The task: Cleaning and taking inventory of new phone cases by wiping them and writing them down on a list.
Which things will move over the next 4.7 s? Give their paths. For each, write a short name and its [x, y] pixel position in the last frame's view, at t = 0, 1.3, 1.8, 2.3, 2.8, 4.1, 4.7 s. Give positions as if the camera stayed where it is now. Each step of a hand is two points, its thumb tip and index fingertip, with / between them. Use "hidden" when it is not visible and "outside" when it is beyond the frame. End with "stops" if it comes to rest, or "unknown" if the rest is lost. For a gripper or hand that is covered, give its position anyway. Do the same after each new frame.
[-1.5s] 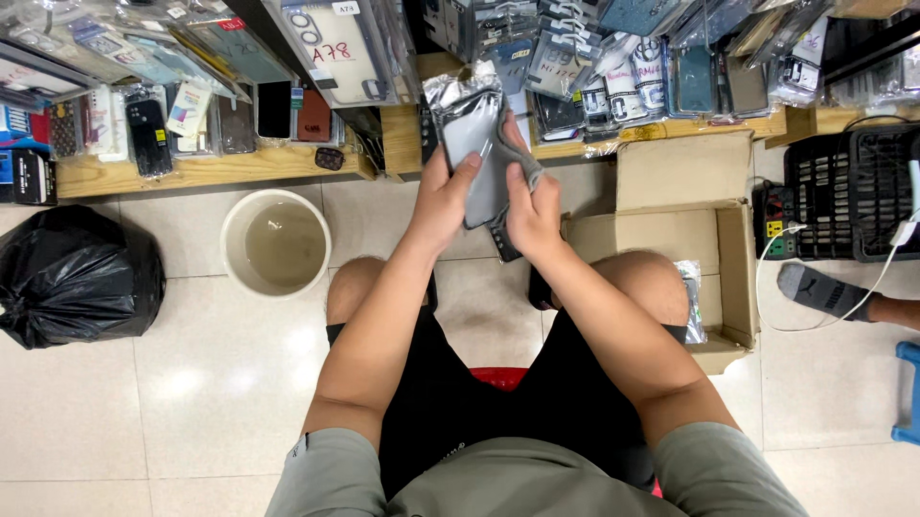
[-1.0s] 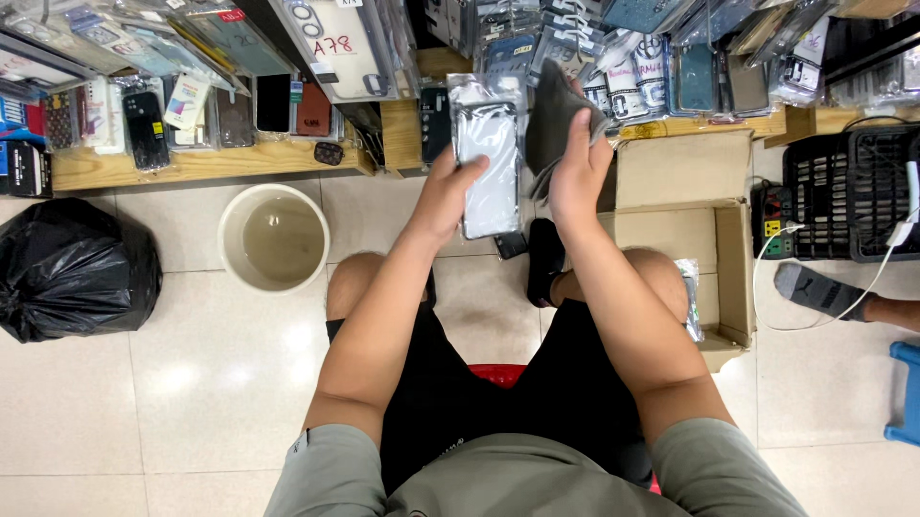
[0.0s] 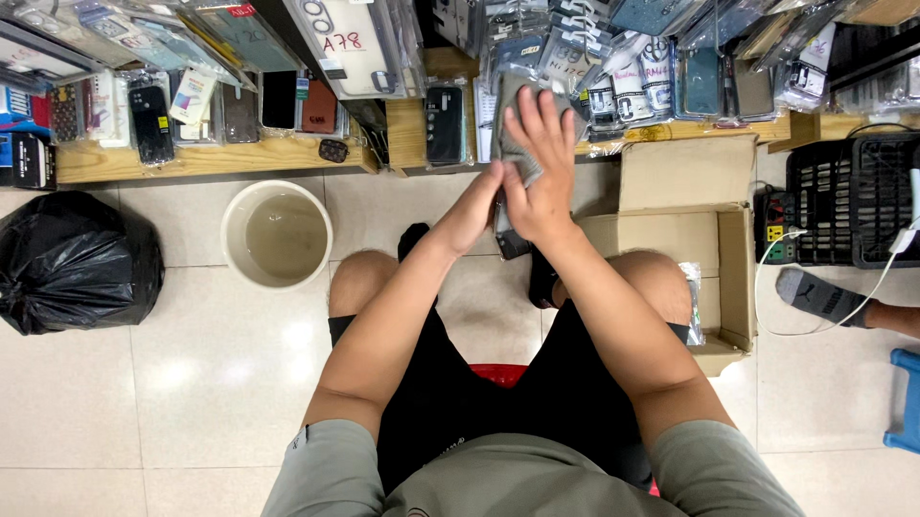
gray cleaning cloth: [526, 126] [555, 109] [572, 119] [487, 146] [580, 109] [544, 114] [614, 104]
black phone case in clear plastic bag: [506, 165] [535, 164] [512, 95] [533, 113] [502, 125] [526, 141] [495, 136]
left hand: [498, 159]/[537, 148] [545, 230]/[533, 141] [480, 155]/[462, 122] [478, 156]/[478, 160] [458, 142]/[449, 128] [518, 172]/[525, 131] [471, 170]/[492, 134]
right hand: [503, 158]/[505, 112] [547, 130]/[550, 87] [595, 119]/[589, 120] [468, 197]/[462, 151] [597, 96]/[578, 96] [528, 151]/[534, 103] [658, 87]/[623, 84]

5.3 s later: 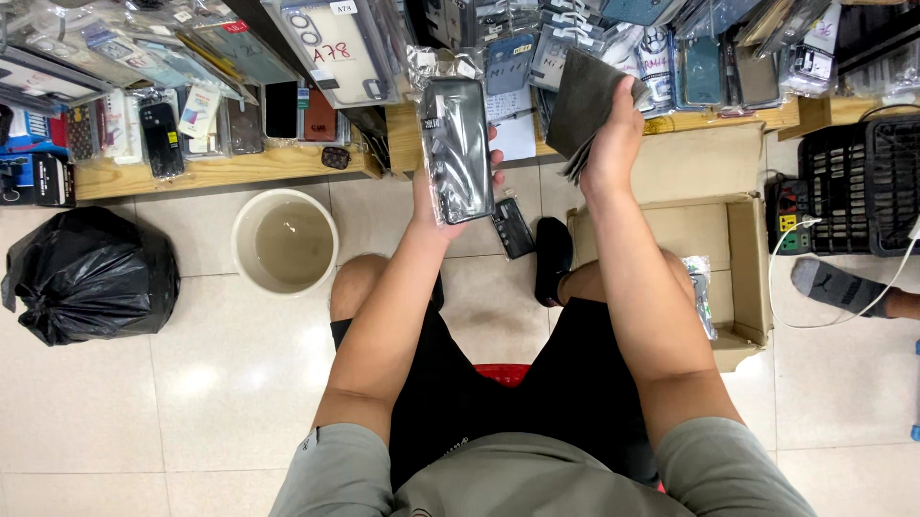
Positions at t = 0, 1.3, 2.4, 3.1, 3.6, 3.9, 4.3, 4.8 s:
gray cleaning cloth: [586, 106] [581, 106] [574, 105] [573, 115] [593, 96] [574, 114] [577, 84] [489, 121]
black phone case in clear plastic bag: [457, 144] [443, 128] [443, 119] stops
black phone case in clear plastic bag: [512, 227] [512, 227] [514, 211] [514, 214] [525, 173] [484, 128] [500, 127] [473, 130]
left hand: [441, 135]/[481, 123] [428, 141]/[422, 130] [503, 208]/[497, 199] [532, 237]/[529, 243] [512, 204]/[492, 163] [483, 168]/[488, 125] [494, 176]/[488, 101] [446, 157]/[470, 121]
right hand: [631, 82]/[614, 92] [624, 75]/[605, 89] [616, 77]/[600, 91] [617, 90]/[609, 104] [636, 72]/[607, 71] [624, 88]/[592, 84] [586, 113]/[568, 69] [445, 177]/[444, 117]

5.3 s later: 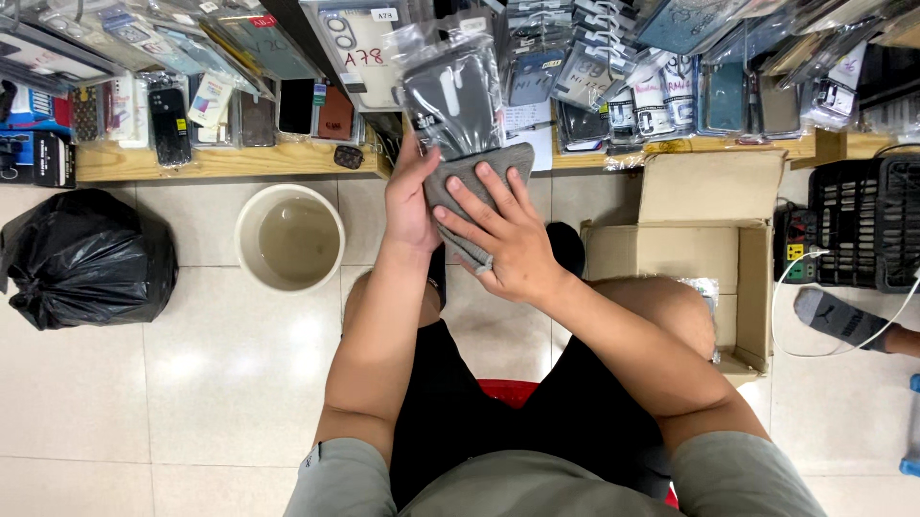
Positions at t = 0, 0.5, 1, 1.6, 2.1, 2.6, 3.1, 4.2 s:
gray cleaning cloth: [479, 194] [563, 145] [515, 140] [506, 201] [537, 139] [527, 165] [542, 172] [474, 190]
black phone case in clear plastic bag: [460, 118] [467, 122] [531, 113] [420, 103] [530, 109] [479, 110] [489, 118] [436, 116]
left hand: [430, 145]/[426, 99] [464, 137]/[443, 89] [450, 153]/[493, 136] [402, 128]/[363, 88] [500, 161]/[492, 126] [416, 128]/[392, 102] [480, 148]/[461, 126] [414, 139]/[439, 131]
right hand: [449, 252]/[433, 212] [599, 136]/[586, 148] [473, 214]/[465, 153] [524, 192]/[482, 169] [540, 148]/[513, 118] [539, 149]/[525, 148] [537, 148]/[535, 148] [444, 253]/[435, 210]

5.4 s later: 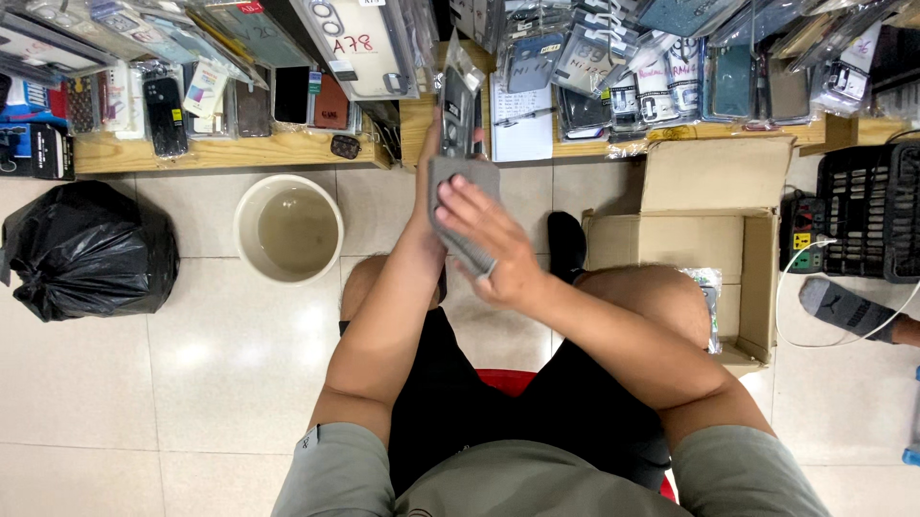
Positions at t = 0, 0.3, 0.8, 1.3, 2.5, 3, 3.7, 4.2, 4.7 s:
gray cleaning cloth: [464, 204] [463, 203] [554, 127] [572, 137] [530, 129] [566, 128] [498, 173] [564, 121] [503, 158]
black phone case in clear plastic bag: [459, 126] [474, 129] [506, 205] [509, 186] [495, 196] [499, 189] [494, 218] [500, 203] [493, 224]
left hand: [440, 133]/[460, 117] [460, 129]/[467, 93] [500, 166]/[528, 138] [521, 206]/[531, 126] [501, 176]/[507, 136] [502, 175]/[497, 107] [500, 175]/[515, 123] [506, 183]/[512, 121] [502, 191]/[516, 136]
right hand: [449, 261]/[436, 211] [459, 249]/[437, 213] [561, 163]/[552, 106] [580, 175]/[564, 109] [530, 163]/[522, 122] [562, 158]/[562, 108] [483, 234]/[452, 191] [562, 165]/[531, 99] [480, 219]/[458, 171]

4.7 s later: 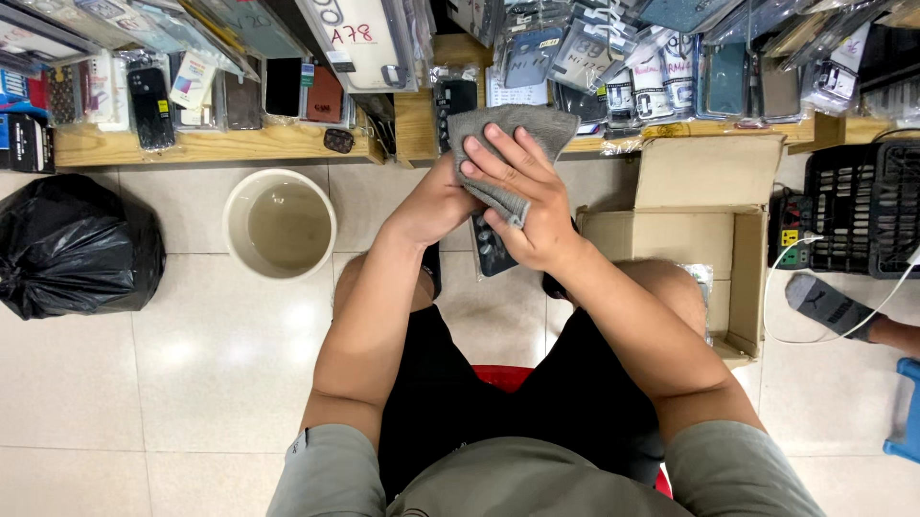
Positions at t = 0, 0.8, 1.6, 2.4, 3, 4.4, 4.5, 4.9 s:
gray cleaning cloth: [507, 151] [514, 150] [505, 157] [503, 152] [522, 134] [544, 126] [546, 124] [522, 160]
black phone case in clear plastic bag: [496, 218] [502, 229] [496, 214] [502, 220] [499, 211] [506, 210] [503, 206] [457, 169]
left hand: [505, 185]/[520, 129] [500, 192]/[510, 131] [501, 184]/[496, 108] [499, 192]/[503, 125] [499, 192]/[500, 123] [500, 194]/[505, 118] [496, 191]/[501, 114] [439, 158]/[428, 78]
right hand: [484, 213]/[461, 164] [499, 216]/[463, 176] [489, 209]/[473, 160] [484, 225]/[459, 157] [512, 182]/[498, 129] [554, 155]/[543, 95] [548, 149]/[538, 92] [506, 160]/[493, 141]

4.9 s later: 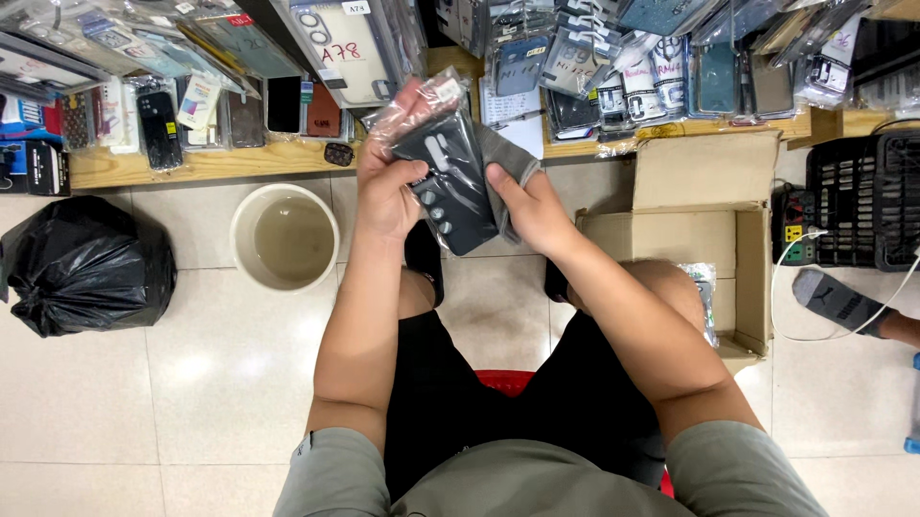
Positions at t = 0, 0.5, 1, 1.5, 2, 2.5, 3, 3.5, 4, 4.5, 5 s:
gray cleaning cloth: [510, 165] [522, 150] [493, 171] [480, 181] [530, 122] [521, 141] [522, 123] [560, 120] [491, 156] [547, 105] [582, 112]
black phone case in clear plastic bag: [446, 175] [452, 133] [429, 124] [470, 113] [513, 180] [446, 107] [485, 135] [471, 118] [492, 94] [514, 158] [456, 113]
left hand: [428, 166]/[415, 90] [433, 130]/[372, 88] [398, 126]/[432, 107] [427, 148]/[470, 134] [525, 205]/[525, 145] [443, 143]/[425, 93] [475, 173]/[477, 129] [451, 144]/[450, 101] [408, 152]/[476, 126] [512, 197]/[515, 141] [465, 164]/[442, 114]
right hand: [494, 165]/[482, 147] [494, 162]/[492, 149] [485, 222]/[475, 158] [444, 240]/[431, 182] [516, 158]/[515, 95] [515, 176]/[520, 129] [516, 161]/[509, 106] [546, 161]/[535, 102] [457, 212]/[445, 157] [530, 159]/[524, 97] [621, 107]/[614, 104]

